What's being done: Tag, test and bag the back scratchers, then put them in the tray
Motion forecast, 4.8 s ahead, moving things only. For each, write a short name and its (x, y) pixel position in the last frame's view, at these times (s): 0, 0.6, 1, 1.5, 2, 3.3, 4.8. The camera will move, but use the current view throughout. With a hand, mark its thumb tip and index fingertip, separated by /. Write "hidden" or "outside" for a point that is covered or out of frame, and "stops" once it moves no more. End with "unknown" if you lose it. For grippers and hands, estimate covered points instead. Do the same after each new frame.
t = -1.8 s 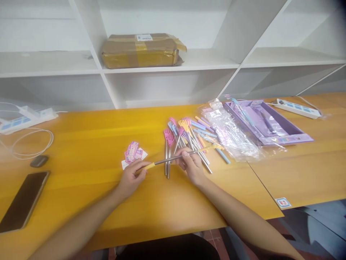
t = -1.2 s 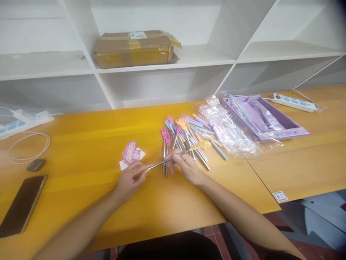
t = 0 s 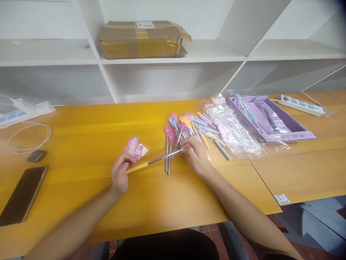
yellow telescopic back scratcher: (162, 157) (161, 160) (158, 162) (157, 166) (155, 168) (155, 171) (155, 159)
left hand: (127, 162)/(133, 163) (127, 165)/(133, 168) (128, 166)/(134, 169) (129, 168)/(135, 170) (130, 169)/(136, 171) (130, 171)/(136, 172) (146, 164)/(147, 159)
right hand: (187, 144)/(182, 147) (181, 149)/(178, 153) (175, 156)/(174, 157) (174, 164)/(171, 161) (172, 168)/(169, 164) (171, 174)/(167, 168) (170, 154)/(170, 155)

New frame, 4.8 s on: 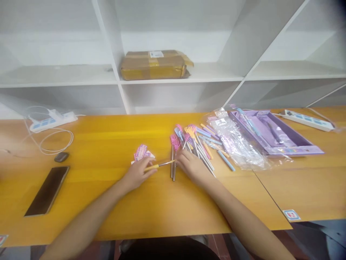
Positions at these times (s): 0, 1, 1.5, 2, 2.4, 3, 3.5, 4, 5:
yellow telescopic back scratcher: (162, 165) (165, 113) (173, 108) (174, 110) (165, 123) (156, 139) (150, 143) (147, 149) (156, 114)
left hand: (154, 169)/(155, 165) (70, 122)/(72, 120) (72, 120)/(74, 117) (69, 124)/(73, 123) (117, 135)/(122, 132) (140, 143)/(145, 138) (137, 144)/(145, 139) (142, 149)/(150, 150) (88, 124)/(90, 126)
right hand: (177, 161)/(176, 162) (258, 104)/(259, 106) (269, 101)/(272, 97) (268, 102)/(265, 101) (219, 117)/(209, 118) (177, 139)/(175, 139) (175, 145)/(174, 146) (171, 150)/(171, 151) (248, 106)/(236, 106)

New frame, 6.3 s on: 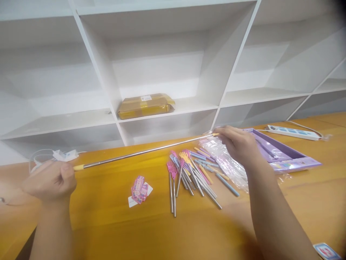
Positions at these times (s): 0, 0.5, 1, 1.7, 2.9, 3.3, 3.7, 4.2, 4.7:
yellow telescopic back scratcher: (143, 152) (142, 175) (139, 176) (139, 174) (150, 147) (149, 147) (146, 148) (145, 149) (152, 157)
left hand: (66, 166)/(63, 180) (127, 175)/(130, 178) (123, 173)/(122, 185) (124, 168)/(120, 184) (73, 158)/(70, 170) (71, 157)/(69, 172) (70, 158)/(68, 172) (71, 158)/(66, 173) (116, 159)/(114, 171)
right hand: (222, 134)/(213, 134) (170, 166)/(161, 169) (164, 171)/(161, 174) (159, 174)/(162, 174) (225, 133)/(223, 133) (222, 132)/(218, 131) (220, 134)/(215, 134) (219, 135)/(211, 134) (191, 149)/(182, 149)

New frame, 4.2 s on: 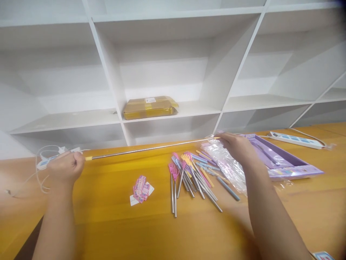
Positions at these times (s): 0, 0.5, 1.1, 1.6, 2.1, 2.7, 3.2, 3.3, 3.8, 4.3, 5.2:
yellow telescopic back scratcher: (149, 149) (155, 157) (164, 199) (164, 201) (164, 199) (163, 198) (161, 196) (160, 194) (159, 198) (161, 203) (172, 212)
clear plastic bag: hidden hidden hidden hidden hidden (229, 164) (223, 168) (217, 163) (171, 199) (158, 201) (113, 206)
left hand: (78, 154)/(73, 168) (121, 157)/(118, 169) (158, 206)/(159, 208) (155, 208)/(154, 211) (155, 206)/(151, 214) (154, 205)/(149, 214) (153, 204)/(152, 210) (151, 202)/(154, 197) (154, 213)/(164, 220) (164, 222)/(165, 233) (141, 195)/(148, 190)
right hand: (221, 139)/(214, 137) (193, 151)/(185, 151) (182, 178)/(174, 177) (180, 186)/(174, 185) (228, 163)/(230, 160) (223, 173)/(229, 165) (218, 165)/(221, 156) (222, 156)/(225, 153) (170, 188)/(172, 188) (166, 196)/(166, 193) (166, 209)/(160, 211)

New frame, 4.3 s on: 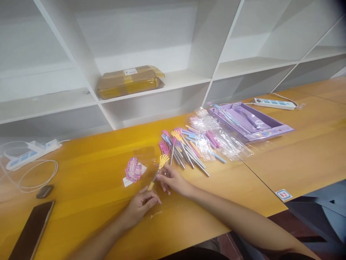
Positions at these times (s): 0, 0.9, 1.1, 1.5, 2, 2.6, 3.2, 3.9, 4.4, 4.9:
yellow telescopic back scratcher: (154, 181) (164, 187) (167, 181) (170, 180) (169, 182) (159, 181) (142, 181) (137, 185) (130, 186) (134, 187)
clear plastic bag: (150, 181) (103, 195) (94, 191) (108, 178) (114, 181) (113, 180) (113, 180) (121, 183) (123, 182) (132, 185)
left hand: (157, 197)/(159, 205) (132, 179)/(139, 172) (131, 176)/(139, 173) (133, 175)/(139, 173) (141, 181)/(144, 178) unknown
right hand: (157, 175)/(157, 172) (158, 186)/(153, 189) (161, 179)/(164, 187) (162, 178)/(167, 190) (162, 180)/(166, 188) (163, 182)/(160, 174) (159, 183)/(157, 187) (159, 197)/(160, 191) (158, 201)/(156, 199) (156, 203)/(156, 202)

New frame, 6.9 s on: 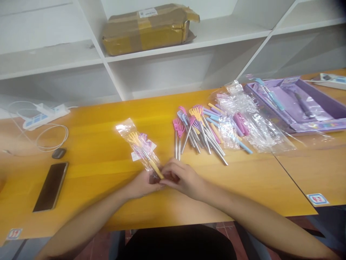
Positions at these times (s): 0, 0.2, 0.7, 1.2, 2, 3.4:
yellow telescopic back scratcher: (147, 157) (146, 157) (144, 161) (145, 160) (151, 159) (134, 191)
clear plastic bag: (141, 149) (140, 150) (137, 152) (140, 153) (147, 150) (134, 188)
left hand: (166, 186)/(167, 177) (167, 186)/(167, 175) (166, 190)/(168, 171) (168, 189)/(167, 175) (162, 182)/(166, 184) (130, 147)/(131, 163)
right hand: (162, 181)/(165, 176) (162, 178)/(171, 173) (162, 188)/(175, 187) (162, 185)/(163, 193) (168, 177)/(171, 193) (140, 146)/(141, 138)

